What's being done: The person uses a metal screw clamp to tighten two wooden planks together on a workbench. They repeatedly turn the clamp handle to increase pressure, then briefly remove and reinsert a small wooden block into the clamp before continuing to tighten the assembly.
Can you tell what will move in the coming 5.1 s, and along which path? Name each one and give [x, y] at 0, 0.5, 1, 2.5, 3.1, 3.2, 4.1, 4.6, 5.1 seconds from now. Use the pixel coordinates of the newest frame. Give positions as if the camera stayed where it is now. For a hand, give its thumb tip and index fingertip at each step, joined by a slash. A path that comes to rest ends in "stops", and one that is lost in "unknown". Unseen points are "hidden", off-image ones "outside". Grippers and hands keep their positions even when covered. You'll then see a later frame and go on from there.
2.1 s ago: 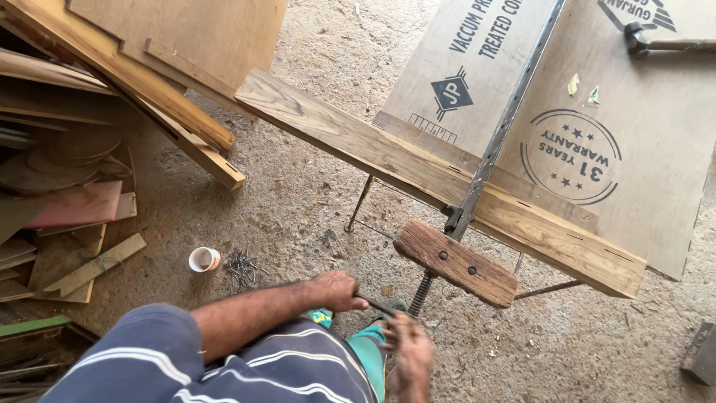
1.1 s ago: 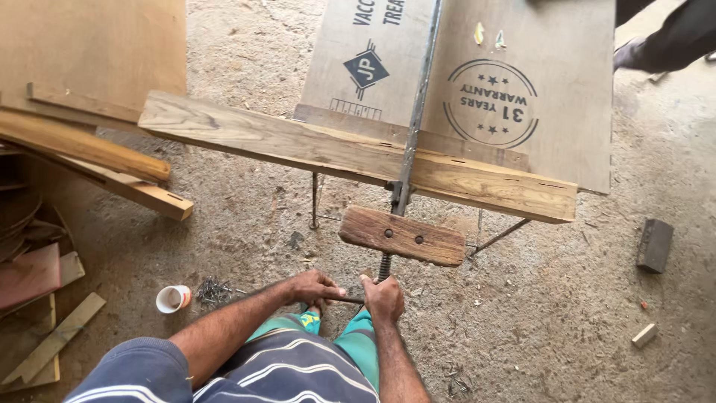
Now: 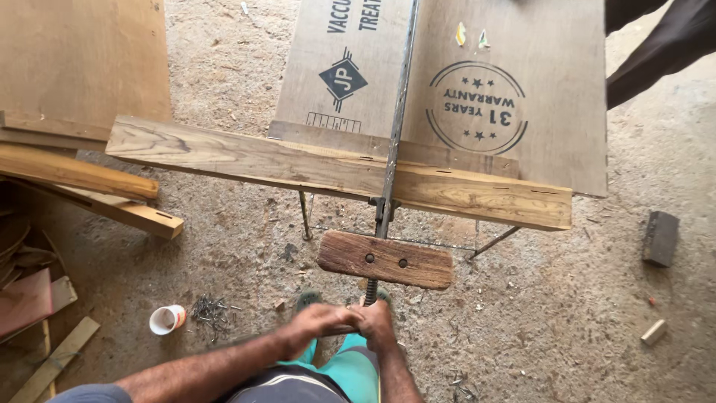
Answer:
metal clamp screw handle: [349, 327] [366, 317] [365, 311] [356, 324] [369, 327] [372, 333] [366, 332] stops
left hand: [345, 316]/[358, 321] [445, 346]/[441, 337] [468, 357]/[457, 348] [344, 350]/[346, 303] [357, 331]/[348, 312] [360, 333]/[350, 323] [356, 270]/[352, 229] [361, 262]/[341, 247] [362, 295]/[357, 238]
right hand: [348, 309]/[355, 314] [355, 310]/[355, 313] [373, 294]/[357, 297] [367, 330]/[385, 342] [388, 336]/[403, 351] [388, 341]/[403, 359] [385, 342]/[395, 352] [373, 354]/[391, 349] [365, 345]/[388, 343]

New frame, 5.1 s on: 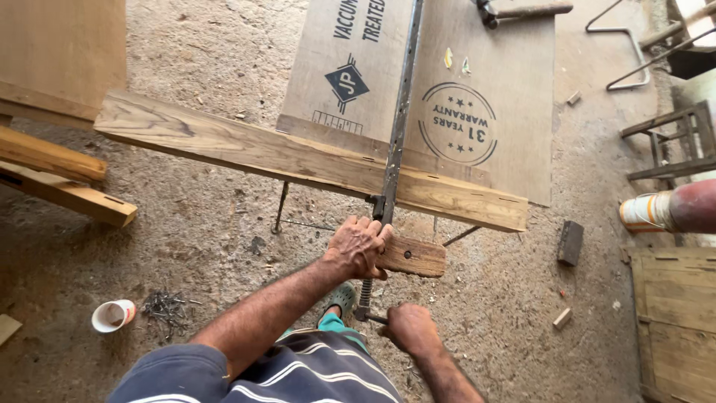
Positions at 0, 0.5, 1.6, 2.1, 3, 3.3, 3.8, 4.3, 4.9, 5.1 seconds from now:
metal clamp screw handle: [376, 318] [354, 313] [384, 324] stops
right hand: [377, 333]/[396, 331] [364, 315]/[372, 316] [399, 315]/[412, 336] [427, 315]/[417, 334] [412, 310]/[422, 334] [419, 307]/[427, 329] [408, 312]/[420, 333] [410, 309]/[420, 330] [406, 312]/[418, 334] [410, 309]/[423, 330]

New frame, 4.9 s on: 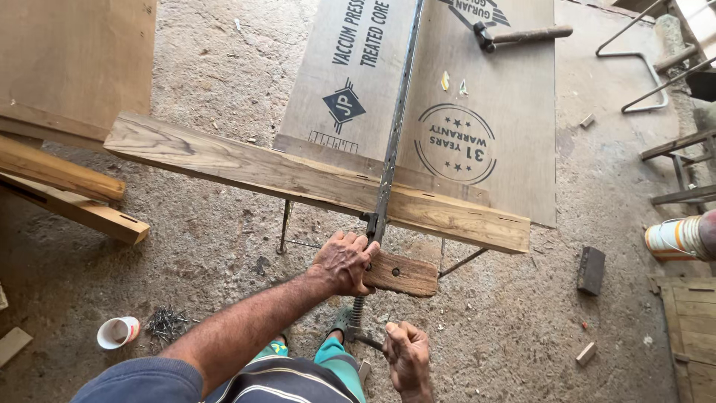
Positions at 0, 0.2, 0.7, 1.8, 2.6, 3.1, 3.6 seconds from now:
metal clamp screw handle: [371, 343] [373, 338] [368, 357] [372, 341] stops
right hand: [392, 326]/[404, 349] [396, 322]/[408, 344] [387, 320]/[399, 339] [397, 325]/[408, 347] [409, 330]/[406, 348] [402, 331]/[404, 352] [383, 329]/[395, 352]

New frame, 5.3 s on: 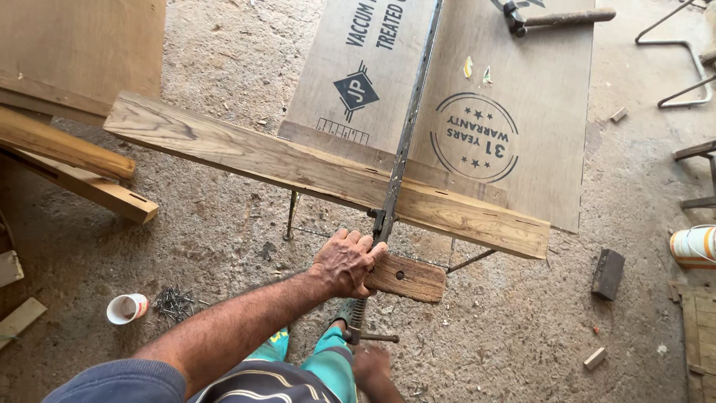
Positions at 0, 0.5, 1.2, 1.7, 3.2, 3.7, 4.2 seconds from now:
metal clamp screw handle: [374, 337] [352, 338] [326, 326] [321, 322] [354, 353] [352, 355] [350, 359]
left hand: [370, 298]/[377, 246] [371, 303]/[377, 252] [365, 294]/[380, 251] [364, 294]/[378, 250] [364, 290]/[380, 246] [363, 283]/[380, 242] [363, 293]/[379, 244]
right hand: [349, 353]/[353, 346] [344, 345]/[352, 317] [315, 325]/[316, 314] [325, 321]/[320, 316] [345, 359]/[347, 353] [339, 358]/[342, 352] [334, 368]/[337, 364]

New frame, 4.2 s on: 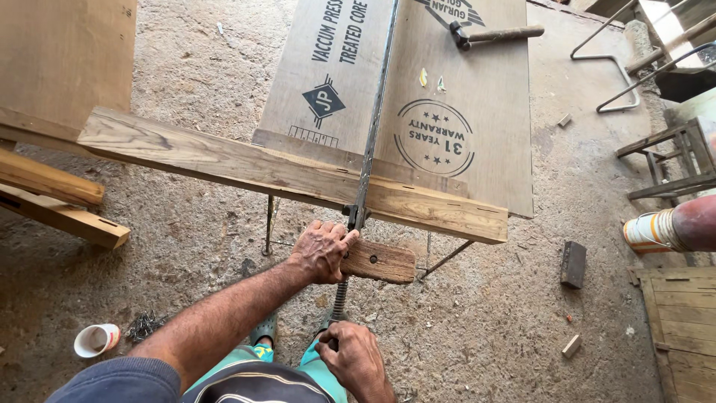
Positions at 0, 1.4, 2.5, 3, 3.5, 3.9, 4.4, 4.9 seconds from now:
metal clamp screw handle: [333, 338] [329, 331] [369, 341] [298, 328] [338, 306] [335, 319] [334, 322] [334, 330]
left hand: [342, 279]/[353, 232] [343, 275]/[354, 231] [338, 280]/[361, 234] [338, 279]/[359, 230] [346, 268]/[358, 224] [343, 247]/[364, 225] [339, 251]/[361, 226] [339, 253]/[363, 228]
right hand: [318, 347]/[322, 344] [290, 346]/[304, 322] [393, 348]/[374, 333] [302, 336]/[306, 323] [335, 309]/[333, 309] [326, 318]/[330, 313] [327, 311]/[328, 312] [325, 331]/[326, 325]

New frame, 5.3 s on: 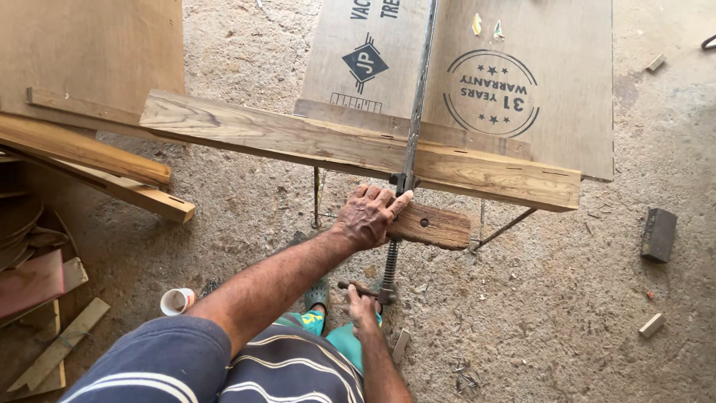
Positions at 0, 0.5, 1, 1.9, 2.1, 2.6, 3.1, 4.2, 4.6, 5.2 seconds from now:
metal clamp screw handle: [365, 291] [361, 292] [360, 292] [407, 302] [406, 300] [404, 302] [405, 302] [347, 293] [349, 294] [395, 292]
right hand: [351, 288]/[351, 283] [350, 286]/[347, 282] [350, 287]/[347, 281] [437, 304]/[433, 304] [434, 301]/[433, 297] [432, 303]/[429, 300] [432, 302]/[428, 298] [329, 292]/[326, 283] [342, 287]/[332, 286] [399, 281]/[393, 280]

